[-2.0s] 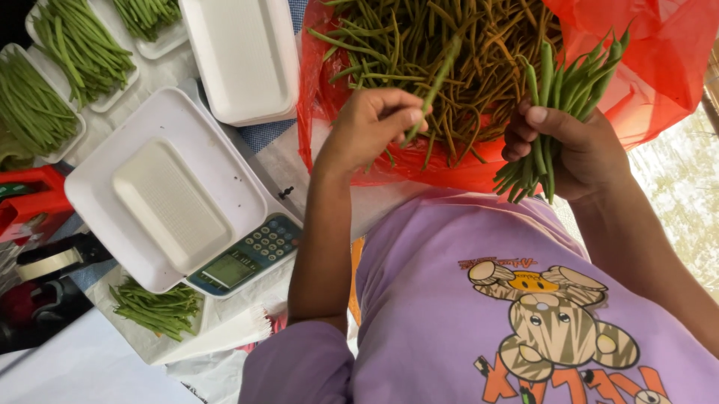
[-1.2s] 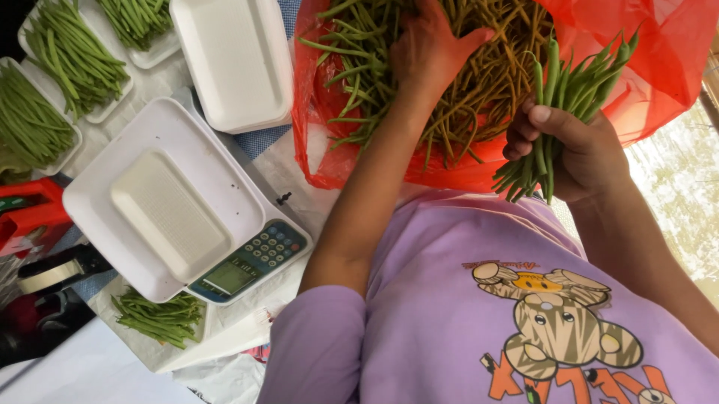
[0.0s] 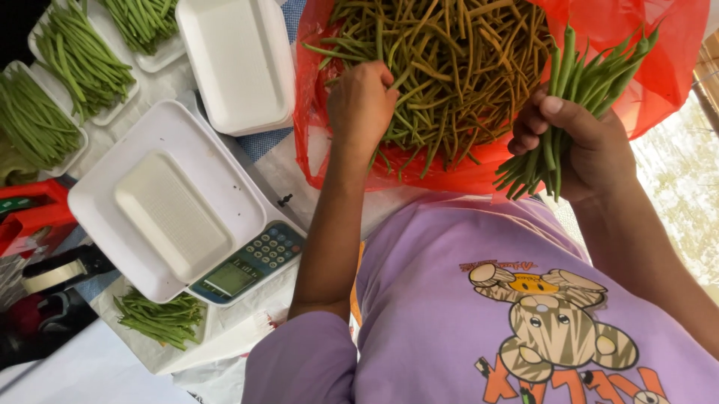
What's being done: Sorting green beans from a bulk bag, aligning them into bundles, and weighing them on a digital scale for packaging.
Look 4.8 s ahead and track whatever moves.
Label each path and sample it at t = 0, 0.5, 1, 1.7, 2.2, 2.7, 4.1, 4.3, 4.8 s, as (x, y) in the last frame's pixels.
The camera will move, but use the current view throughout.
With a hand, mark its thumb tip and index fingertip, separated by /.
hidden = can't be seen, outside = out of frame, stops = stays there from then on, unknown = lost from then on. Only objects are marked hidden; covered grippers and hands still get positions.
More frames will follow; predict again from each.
bundle of green beans: (565, 112) (567, 110) (566, 110) (570, 107) (588, 112) (578, 113) (542, 114) (584, 100) (588, 108)
single green bean: (331, 53) (331, 45) (373, 37) (353, 41) hidden hidden hidden hidden hidden
single green bean: hidden hidden hidden hidden hidden (436, 56) (391, 72) (388, 73) hidden
left hand: (397, 91)/(389, 86) (351, 58)/(357, 56) (347, 11)/(338, 24) (383, 32)/(387, 21) (444, 24)/(427, 27) (436, 48)/(446, 62) (420, 88)/(397, 101) (407, 97)/(387, 112) (415, 68)/(407, 65)
right hand: (546, 105)/(543, 112) (545, 100)/(547, 109) (546, 102)/(545, 114) (549, 98)/(550, 113) (571, 104)/(571, 121) (556, 105)/(558, 119) (512, 111)/(519, 104) (561, 90)/(576, 102) (565, 95)/(567, 107)

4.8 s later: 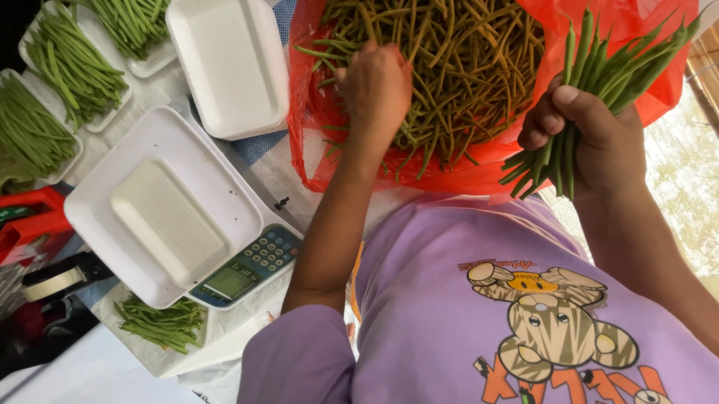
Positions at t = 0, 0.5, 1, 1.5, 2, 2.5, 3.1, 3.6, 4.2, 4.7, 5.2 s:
bundle of green beans: (582, 105) (535, 126) (411, 157) (409, 152) (421, 185) (429, 263) outside outside outside outside outside
single green bean: hidden (372, 96) (401, 132) hidden hidden hidden hidden hidden hidden hidden hidden
left hand: (409, 66)/(401, 64) (368, 108)/(387, 108) (391, 157)/(393, 163) (376, 157)/(367, 164) (335, 178)/(380, 149) (332, 210)/(370, 178) (492, 352)/(493, 271) (382, 338)/(411, 333) (169, 338)/(185, 305) (147, 355)/(149, 348) (106, 333)/(133, 324)
right hand: (559, 93)/(562, 105) (522, 108)/(524, 119) (421, 130)/(391, 122) (401, 137)/(395, 118) (398, 161)/(393, 137) (403, 214)/(404, 197) (462, 343)/(459, 336) (417, 367)/(406, 356) (273, 387)/(274, 385) (219, 383)/(222, 385) (203, 360)/(214, 352)

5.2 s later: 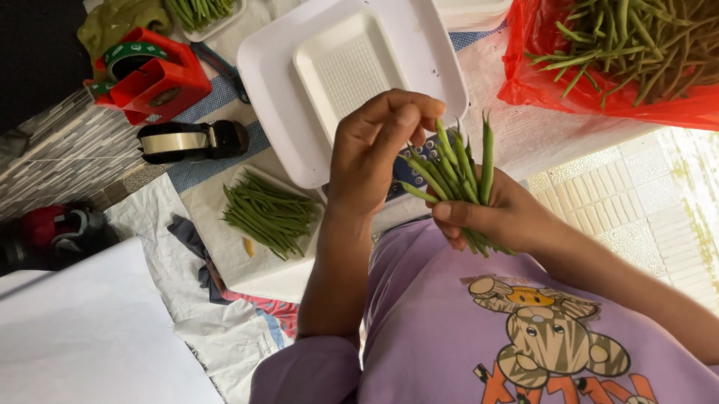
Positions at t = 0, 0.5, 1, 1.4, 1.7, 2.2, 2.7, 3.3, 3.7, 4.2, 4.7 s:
bundle of green beans: (463, 189) (459, 188) (446, 168) (378, 91) (349, 85) (336, 100) stops
single green bean: hidden hidden (256, 140) (282, 178) (305, 166) (294, 128) (304, 153) (306, 137) (302, 152) (330, 132) (370, 88)
left hand: (414, 110)/(439, 113) (442, 139)/(440, 128) (190, 98)/(195, 71) (274, 122)/(278, 109) (314, 116)/(314, 108) (318, 117)/(324, 122) (306, 121)/(325, 96) (310, 106)/(334, 83) (279, 100)/(311, 135) (270, 92)/(293, 79) (247, 94)/(290, 79)
right hand: (434, 211)/(435, 211) (431, 213)/(432, 207) (429, 189)/(423, 186) (365, 111)/(369, 100) (349, 104)/(355, 86) (369, 98)/(363, 81) (348, 120)/(338, 125) (335, 166)/(342, 158) (346, 171)/(355, 166) (373, 157)/(377, 156) (405, 90)/(395, 101)

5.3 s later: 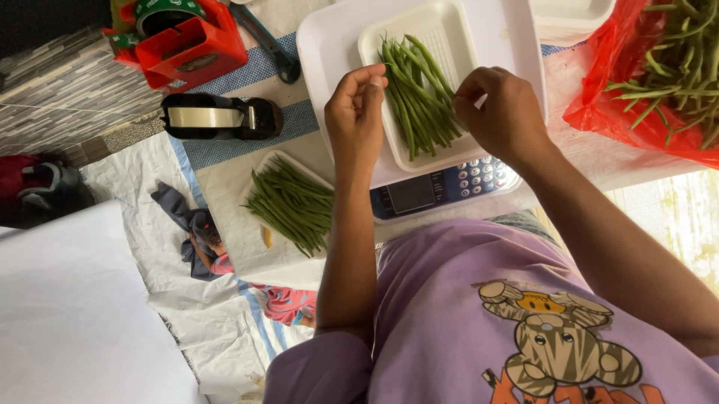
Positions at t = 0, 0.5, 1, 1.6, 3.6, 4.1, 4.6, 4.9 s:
bundle of green beans: (418, 97) (418, 97) (405, 83) (425, 64) (539, 85) stops
single green bean: hidden (417, 127) (389, 114) (398, 96) hidden hidden hidden hidden
left hand: (376, 80)/(384, 71) (426, 116)/(420, 118) (390, 97)/(383, 87) (402, 81)/(393, 90) (368, 196)/(360, 153) (552, 222)/(565, 187) outside outside
right hand: (465, 101)/(459, 104) (430, 147)/(426, 143) (397, 117)/(426, 49) (427, 102)/(438, 41) unknown

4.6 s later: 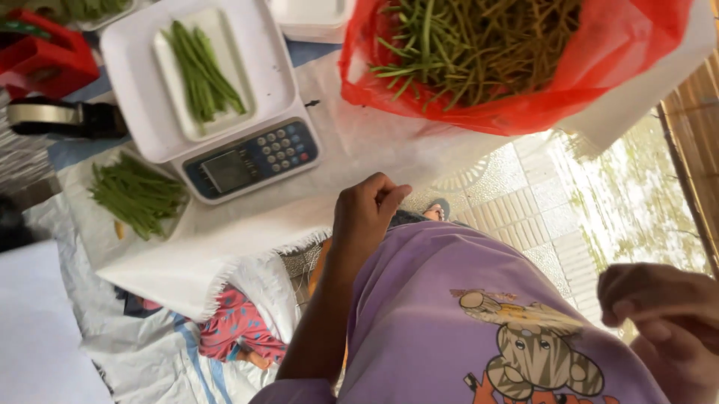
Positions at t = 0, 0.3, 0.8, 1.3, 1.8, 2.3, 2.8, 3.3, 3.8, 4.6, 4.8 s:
red plastic bag of beans: (506, 56) (506, 56) (506, 56) (482, 28) outside outside stops
left hand: (407, 187)/(390, 203) (416, 161)/(415, 159) (460, 123)/(462, 108) (472, 124)/(476, 122) (568, 23)/(559, 25) outside outside outside outside outside (472, 4)/(474, 11)
right hand: (653, 322)/(626, 311) (610, 239)/(571, 254) (526, 114)/(515, 112) outside outside outside outside outside outside outside outside

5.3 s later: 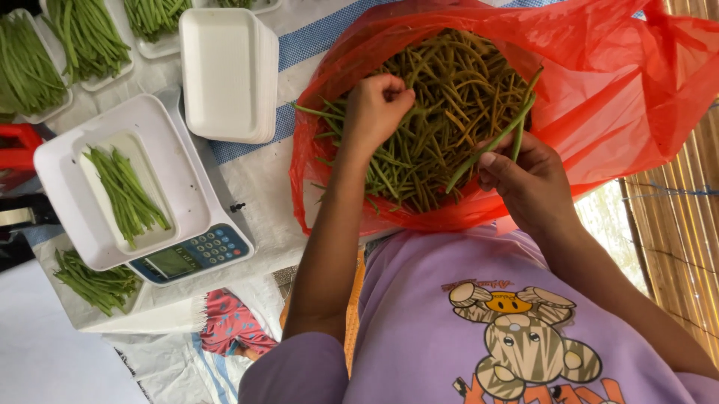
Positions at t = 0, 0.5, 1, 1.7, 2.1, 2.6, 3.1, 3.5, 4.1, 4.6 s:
small bunch of green beans: (506, 131) (495, 132) (445, 165) (561, 144) (586, 146) (589, 150) (573, 140) (569, 146) (562, 159) (472, 184)
single green bean: (413, 76) (424, 96) hidden hidden hidden hidden hidden hidden hidden hidden
left hand: (414, 91)/(407, 104) (423, 128)/(427, 135) (436, 160)/(440, 159) (498, 131)/(460, 54) (489, 111)/(446, 40) (457, 92)/(438, 36) (425, 97)/(413, 56) (391, 74)/(393, 59) (427, 81)/(426, 89) (428, 138)/(442, 124)
right hand: (485, 158)/(490, 155) (475, 156)/(475, 150) (466, 179)/(445, 159) (545, 166)/(550, 141) (561, 168)/(571, 146) (568, 161)/(576, 144) (554, 152)/(561, 137) (563, 140)/(560, 145) (564, 131)/(554, 159) (473, 162)/(448, 161)

